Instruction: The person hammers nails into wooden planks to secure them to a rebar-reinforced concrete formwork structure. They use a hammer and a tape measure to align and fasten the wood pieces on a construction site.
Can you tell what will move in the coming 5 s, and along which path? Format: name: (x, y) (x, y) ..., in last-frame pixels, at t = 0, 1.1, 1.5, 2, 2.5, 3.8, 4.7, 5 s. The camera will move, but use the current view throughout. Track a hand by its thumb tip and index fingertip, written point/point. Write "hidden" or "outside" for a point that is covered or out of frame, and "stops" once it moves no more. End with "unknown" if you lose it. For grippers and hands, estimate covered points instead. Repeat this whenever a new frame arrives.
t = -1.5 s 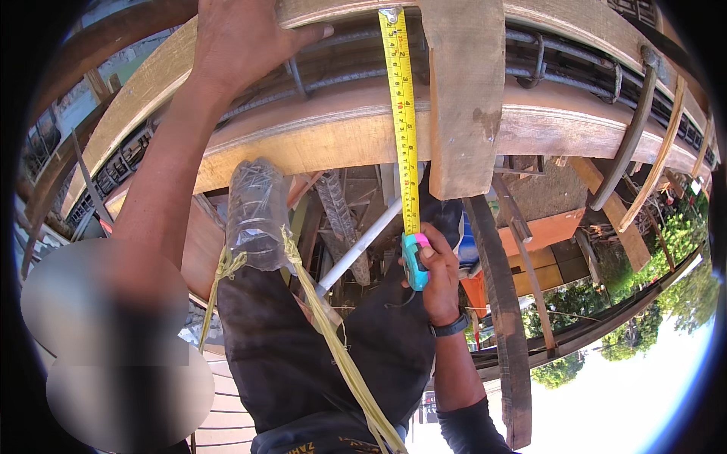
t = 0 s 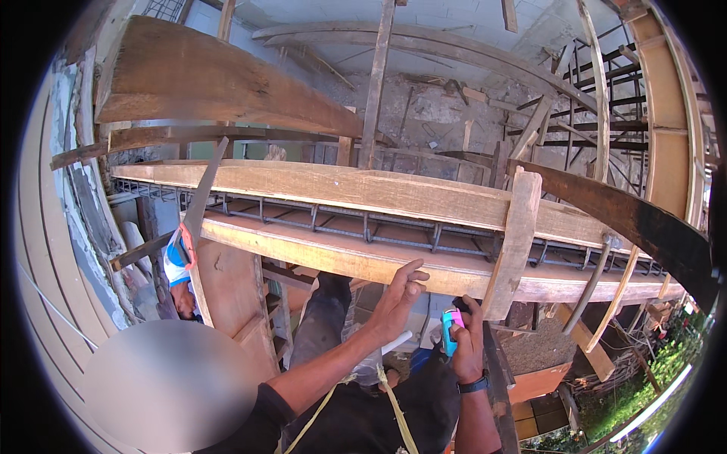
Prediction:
turquoise tape measure: (452, 329) (238, 206) stops
clear plastic bottle of nails: (363, 358) (363, 358) (363, 358) (364, 333) (379, 333) (373, 358) (408, 365) (415, 365)
left hand: (417, 283)/(417, 262) (248, 201)/(224, 196) (288, 270)/(280, 257) (341, 380)/(348, 360) (358, 351)/(366, 334) (328, 364)/(319, 363) (360, 385)/(370, 372) (375, 388)/(394, 380)
right hand: (453, 330)/(464, 300) (462, 308)/(460, 304) (467, 317)/(464, 310) (375, 322)/(356, 316) (390, 315)/(377, 305) (385, 343)/(371, 333) (397, 345)/(381, 333) (411, 342)/(393, 334)

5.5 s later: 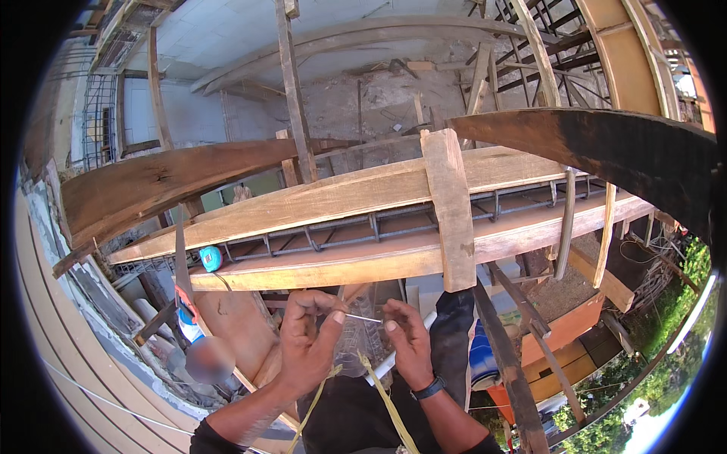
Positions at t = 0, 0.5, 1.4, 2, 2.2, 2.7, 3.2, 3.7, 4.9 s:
wooden-handled hammer: (567, 219) (567, 219) (575, 196) (502, 220) (499, 220) (492, 218) (482, 220) (484, 228) (496, 234)
steel nail: (362, 318) (413, 302) (439, 176) (443, 180) (444, 180) (444, 182) hidden hidden (451, 186)
left hand: (340, 315)/(331, 302) (405, 305)/(410, 293) (442, 182)/(443, 179) (444, 184)/(445, 180) (444, 185)/(444, 180) stops
right hand: (384, 327)/(386, 306) (412, 306)/(419, 293) (571, 217)/(579, 221) (499, 260)/(493, 259) (496, 260)/(490, 257) (492, 260)/(486, 257) (485, 261)/(483, 257) (481, 267)/(485, 258) (484, 264)/(491, 252)

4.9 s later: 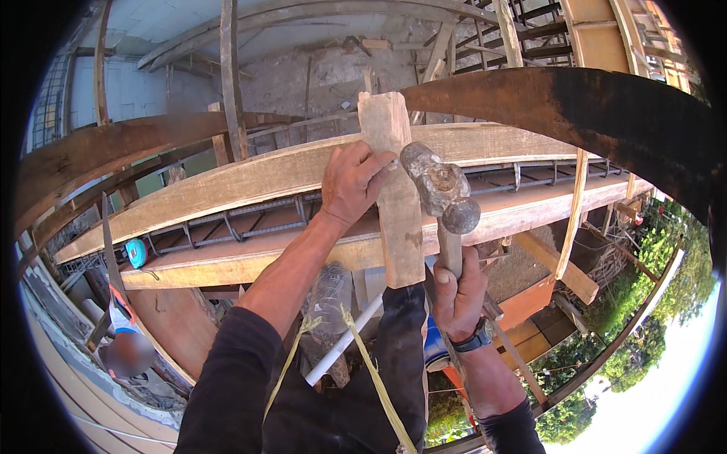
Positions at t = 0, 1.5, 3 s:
wooden-handled hammer: (449, 225) (423, 206) (492, 195)
left hand: (386, 168)/(386, 160) (388, 170)/(383, 163) (206, 235)/(188, 226)
right hand: (433, 261)/(442, 245) (432, 260)/(436, 248) (486, 218)/(502, 214)

